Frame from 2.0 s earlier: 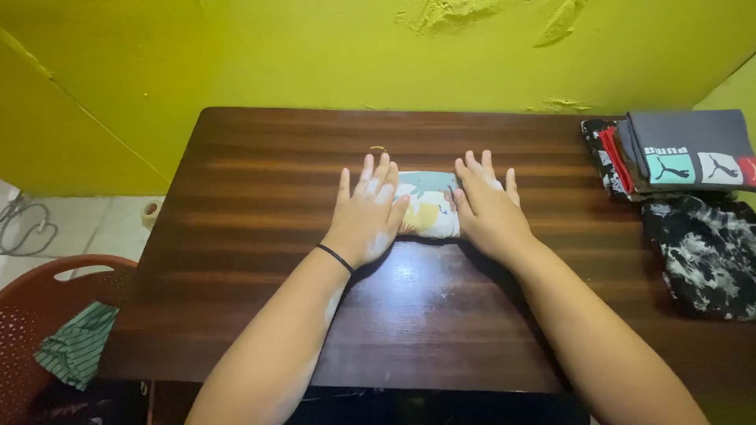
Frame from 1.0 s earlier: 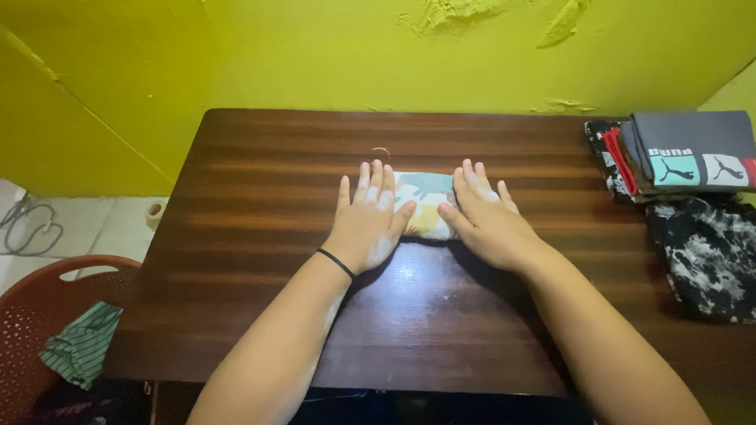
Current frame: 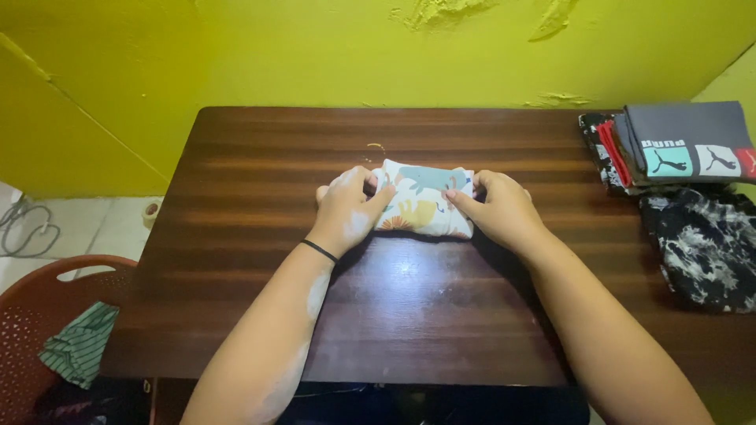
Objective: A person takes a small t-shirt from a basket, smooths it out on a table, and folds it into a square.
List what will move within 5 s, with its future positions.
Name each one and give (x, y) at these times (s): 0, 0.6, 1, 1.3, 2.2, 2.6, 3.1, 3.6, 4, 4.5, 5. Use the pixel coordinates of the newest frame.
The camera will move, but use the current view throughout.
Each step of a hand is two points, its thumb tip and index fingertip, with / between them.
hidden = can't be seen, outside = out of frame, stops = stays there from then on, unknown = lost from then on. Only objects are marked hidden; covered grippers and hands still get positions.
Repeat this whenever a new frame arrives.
folded white patterned garment: (423, 201) (434, 189) (504, 204) (583, 213) (729, 252) (742, 255) (748, 250) stops
left hand: (399, 188)/(378, 191) (407, 191)/(380, 179) (466, 210)/(442, 196) (529, 218)/(505, 203) (678, 265)/(636, 229) (680, 258)/(646, 206) (686, 273)/(666, 227) (683, 274)/(654, 222) (691, 280)/(680, 231) (681, 284)/(653, 231) (611, 275)/(601, 264)
right hand: (448, 194)/(466, 197) (462, 176)/(475, 173) (532, 191)/(550, 172) (616, 200)/(631, 183) (755, 247)/outside (751, 235)/outside (693, 243)/(699, 214) (731, 249)/(734, 222) (704, 254)/(711, 222) (725, 251)/(725, 229) (660, 256)/(665, 247)

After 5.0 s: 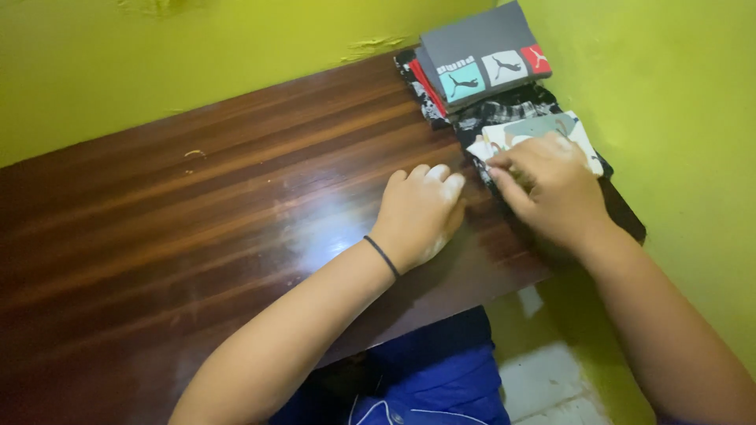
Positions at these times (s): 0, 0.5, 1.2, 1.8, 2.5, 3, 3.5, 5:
left hand: (459, 207)/(450, 198) (363, 239)/(360, 234) (224, 354)/(218, 351) outside outside outside outside outside
right hand: (491, 174)/(492, 164) (403, 219)/(399, 218) (241, 323)/(245, 326) outside outside outside outside outside

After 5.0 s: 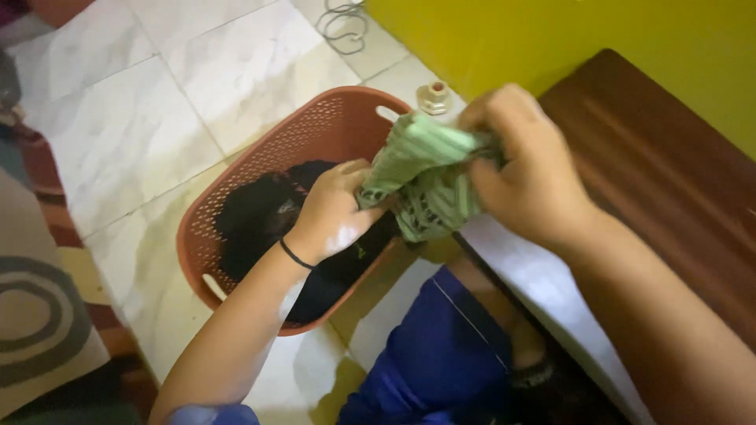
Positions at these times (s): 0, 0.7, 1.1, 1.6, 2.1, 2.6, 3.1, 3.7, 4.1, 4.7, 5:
green striped small t-shirt: (428, 175) outside outside outside outside outside outside outside outside outside outside
left hand: (391, 203)/(390, 185) (679, 321)/(736, 214) (705, 342)/outside outside (696, 311)/(693, 284) (654, 332)/(698, 284) (703, 306)/(692, 289) outside/(754, 207) (686, 312)/(694, 259) (663, 237)/(699, 225) (652, 241)/(700, 223)
right hand: (495, 159)/(468, 134) (742, 349)/outside outside outside (751, 355)/outside outside outside outside outside outside outside

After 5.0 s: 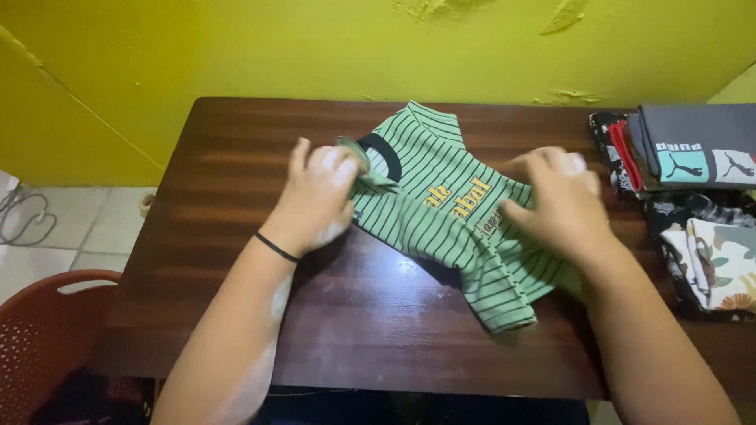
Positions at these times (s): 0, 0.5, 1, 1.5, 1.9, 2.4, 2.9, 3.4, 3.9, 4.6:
green striped small t-shirt: (451, 207) (446, 222) (454, 220) (441, 220) (437, 223) (442, 213) (442, 214) (440, 209) (427, 198) (430, 233)
left hand: (348, 206)/(358, 169) (401, 228)/(400, 210) (360, 196)/(349, 197) (354, 211)/(338, 193) (399, 232)/(390, 200) (409, 214)/(407, 203) (379, 181)/(364, 172) (376, 172)/(361, 164) (344, 144)/(334, 149) (393, 256)/(388, 198)
right hand: (506, 209)/(513, 172) (483, 215)/(481, 202) (496, 215)/(504, 207) (511, 209)/(505, 193) (489, 223)/(496, 210) (475, 231)/(479, 211) (454, 281)/(459, 233) (497, 230)/(496, 238) (501, 236)/(486, 207) (467, 230)/(474, 203)

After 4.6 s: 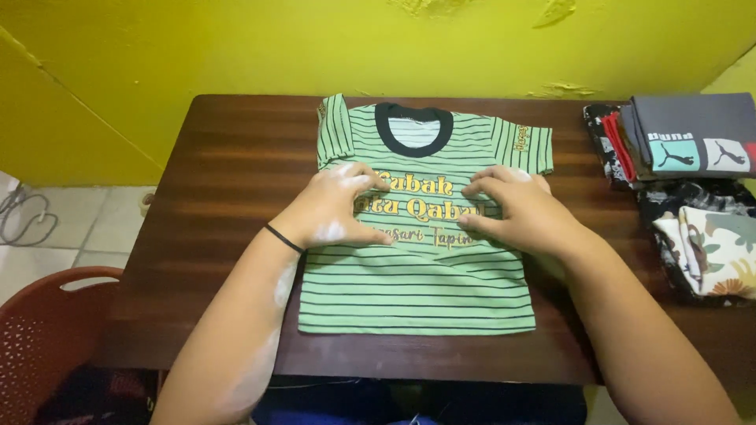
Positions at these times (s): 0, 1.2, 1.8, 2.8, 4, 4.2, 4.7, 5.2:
left hand: (388, 248)/(384, 192) (411, 243)/(370, 168) (431, 271)/(420, 184) (417, 275)/(387, 183) (404, 283)/(379, 167) (432, 278)/(407, 181) (411, 231)/(376, 167) (418, 260)/(387, 170)
right hand: (461, 222)/(468, 196) (427, 251)/(452, 177) (423, 244)/(447, 177) (425, 250)/(446, 178) (458, 294)/(464, 170) (421, 265)/(426, 175) (439, 220)/(462, 167) (432, 220)/(462, 166)

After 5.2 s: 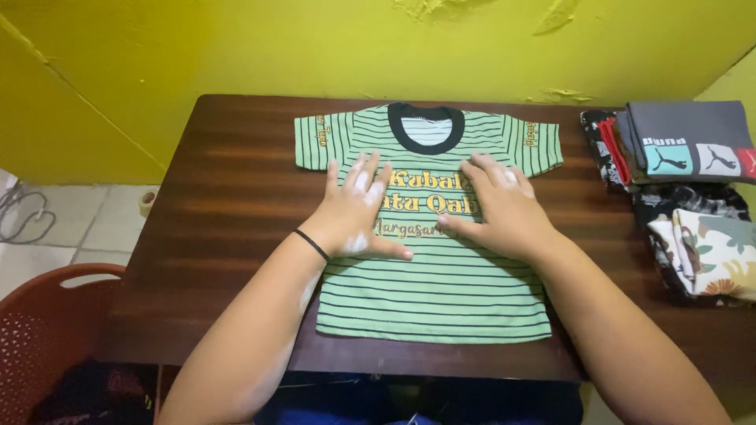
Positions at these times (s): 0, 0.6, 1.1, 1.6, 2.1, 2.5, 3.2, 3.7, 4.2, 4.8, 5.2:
left hand: (421, 259)/(390, 170) (412, 224)/(373, 164) (429, 264)/(417, 185) (407, 288)/(394, 177) (429, 315)/(421, 193) (385, 319)/(407, 195) (429, 276)/(412, 186) (411, 237)/(380, 170) (428, 242)/(399, 169) (411, 236)/(383, 172) (424, 238)/(395, 170)
right hand: (435, 219)/(464, 167) (447, 203)/(479, 159) (420, 240)/(431, 177) (473, 305)/(455, 189) (424, 316)/(415, 199) (486, 326)/(460, 191) (413, 266)/(417, 192) (435, 218)/(456, 168) (420, 232)/(435, 172) (430, 222)/(451, 168) (427, 207)/(448, 160)

